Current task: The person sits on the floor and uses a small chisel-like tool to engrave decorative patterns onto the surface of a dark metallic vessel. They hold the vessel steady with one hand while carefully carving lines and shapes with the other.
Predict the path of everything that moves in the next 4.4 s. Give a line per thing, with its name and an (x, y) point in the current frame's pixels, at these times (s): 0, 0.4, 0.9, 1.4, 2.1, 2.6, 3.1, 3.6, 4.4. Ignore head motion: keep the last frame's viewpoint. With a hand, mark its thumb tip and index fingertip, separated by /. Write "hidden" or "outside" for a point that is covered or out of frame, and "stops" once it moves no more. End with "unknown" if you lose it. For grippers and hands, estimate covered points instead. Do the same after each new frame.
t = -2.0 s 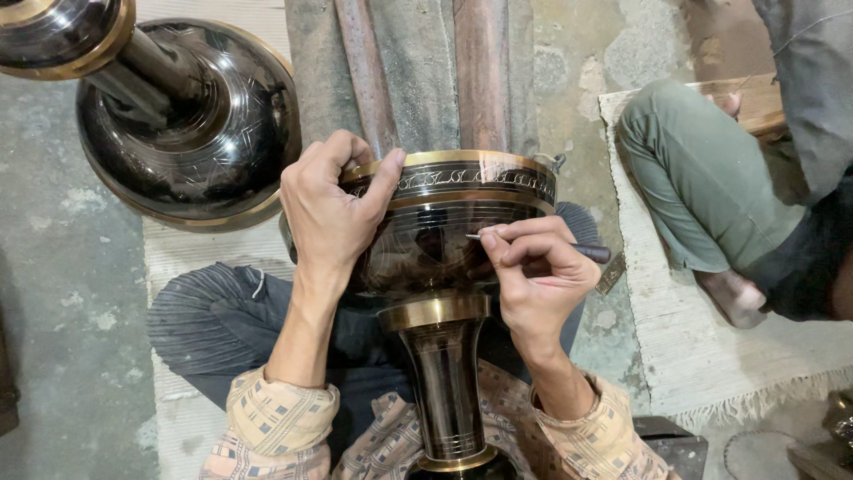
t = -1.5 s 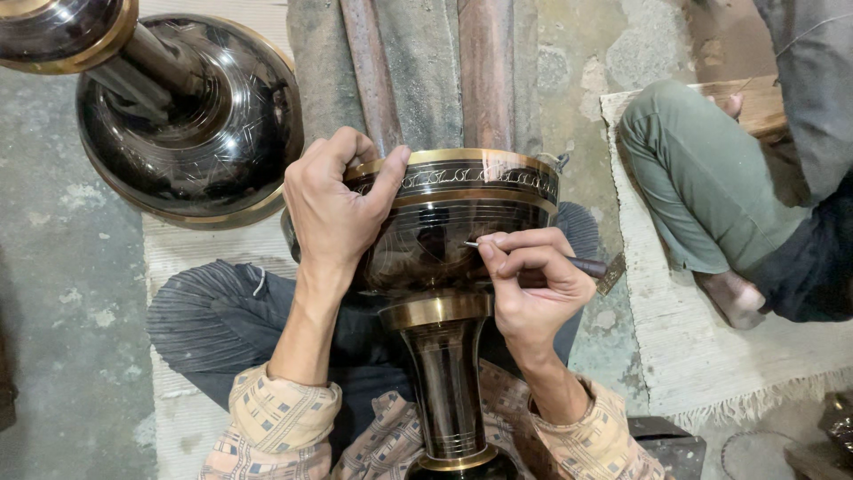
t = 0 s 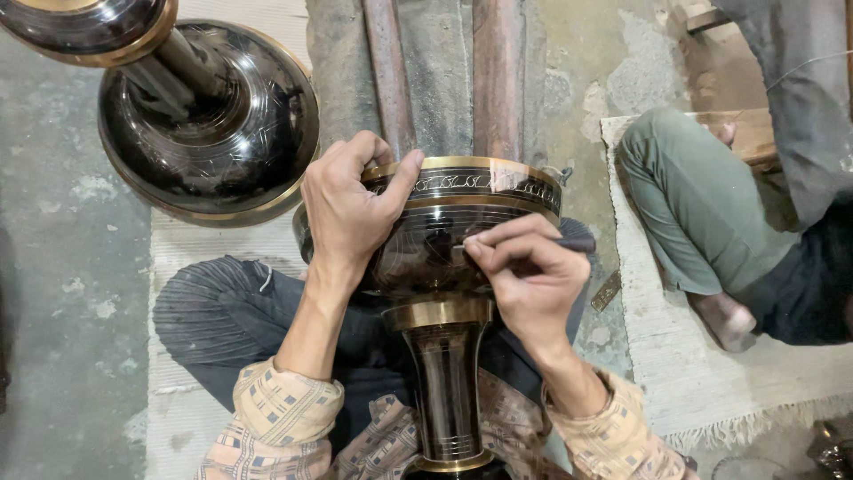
small engraving chisel with dark handle: (528, 245) (501, 203) (501, 206) (502, 203) (506, 207) (507, 215) (511, 220) (544, 234) (545, 244)
right hand: (472, 245)/(483, 259) (445, 217)/(459, 229) (448, 222)/(460, 234) (452, 228)/(465, 240) (464, 234)/(470, 247) (470, 242)/(482, 257) (479, 245)/(486, 261) (495, 228)/(511, 247) (494, 228)/(506, 251)

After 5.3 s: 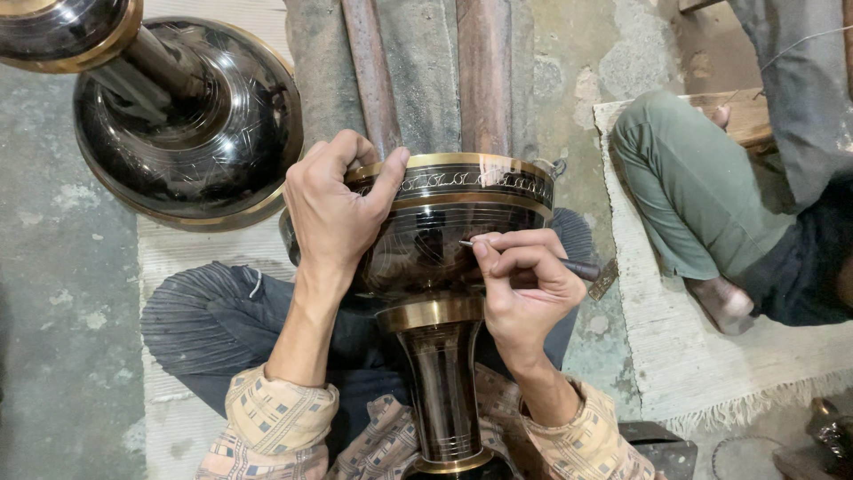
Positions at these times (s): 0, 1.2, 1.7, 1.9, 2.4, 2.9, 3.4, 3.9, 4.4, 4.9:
small engraving chisel with dark handle: (529, 257) (512, 280) (516, 334) (478, 414) (489, 391) (502, 367) (511, 219) (502, 209) stops
left hand: (401, 151)/(367, 166) (400, 151)/(365, 164) (395, 158)/(361, 172) (394, 161)/(359, 179) (336, 174)/(321, 194) (338, 189)/(305, 183) (397, 150)/(371, 164) stops
right hand: (480, 244)/(493, 267) (459, 261)/(471, 288) (500, 321)/(502, 322) (459, 386)/(458, 394) (447, 402)/(449, 431) (468, 397)/(476, 393) (457, 240)/(461, 209) (440, 221)/(446, 212) (437, 220)/(454, 228) (439, 221)/(460, 235)

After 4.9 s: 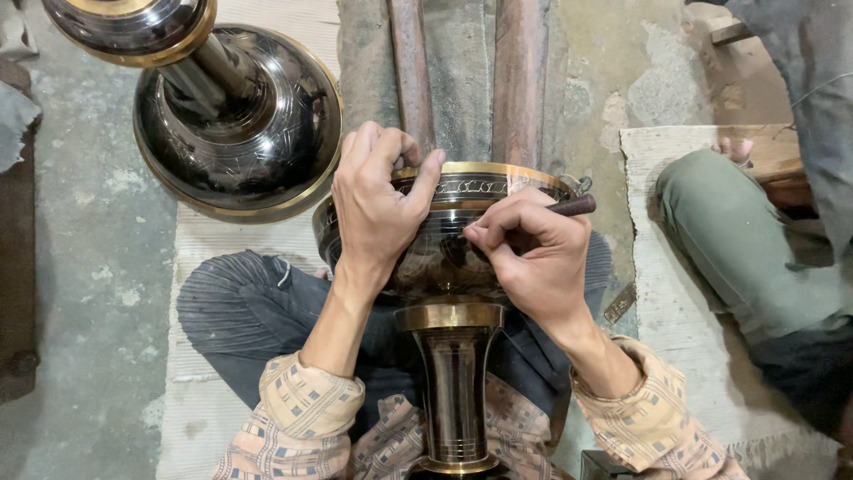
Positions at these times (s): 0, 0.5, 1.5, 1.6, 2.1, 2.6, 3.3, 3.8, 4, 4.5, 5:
black metal vessel with brass bands and wide bowl: (448, 281) (447, 281) (448, 282) (448, 281) (450, 282) (452, 282) (452, 282) (462, 280) stops
small engraving chisel with dark handle: (530, 219) (530, 219) (531, 225) (531, 226) (533, 231) (535, 240) (539, 249) (576, 252) (575, 255) (578, 260) (577, 262)
right hand: (471, 224)/(490, 238) (474, 230)/(491, 243) (479, 238)/(496, 254) (481, 240)/(496, 255) (486, 248)/(497, 260) (489, 257)/(500, 270) (492, 267)/(511, 282) (532, 243)/(545, 242) (530, 242)/(544, 244) (532, 244)/(547, 263) (532, 245)/(550, 271)

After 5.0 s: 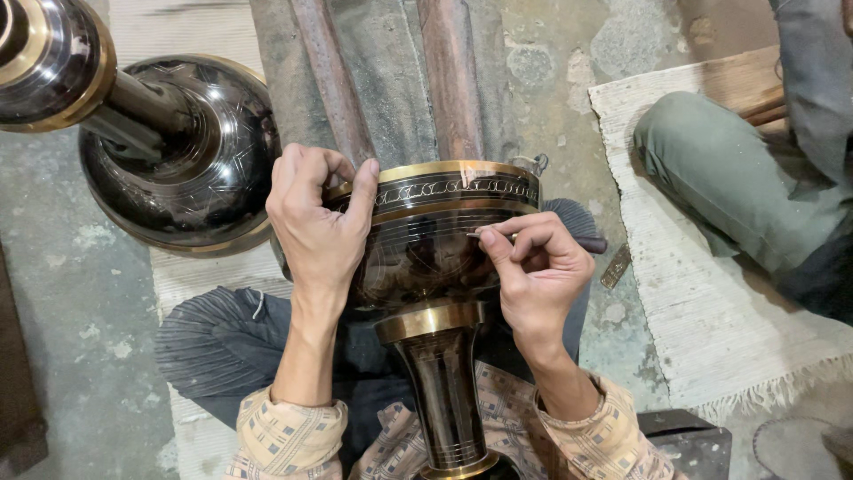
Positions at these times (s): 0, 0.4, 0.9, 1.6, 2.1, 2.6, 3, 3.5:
black metal vessel with brass bands and wide bowl: (422, 283) (422, 283) (418, 283) (417, 284) (414, 284) (410, 287) (405, 288) (403, 287)
small engraving chisel with dark handle: (537, 240) (535, 245) (533, 252) (523, 271) (507, 287) (506, 255) (480, 216) (478, 219)
right hand: (488, 230)/(511, 254) (486, 232)/(512, 261) (485, 240)/(510, 270) (472, 257)/(497, 288) (457, 270)/(480, 305) (449, 252)/(473, 278) (422, 228)/(450, 247) (422, 230)/(462, 255)

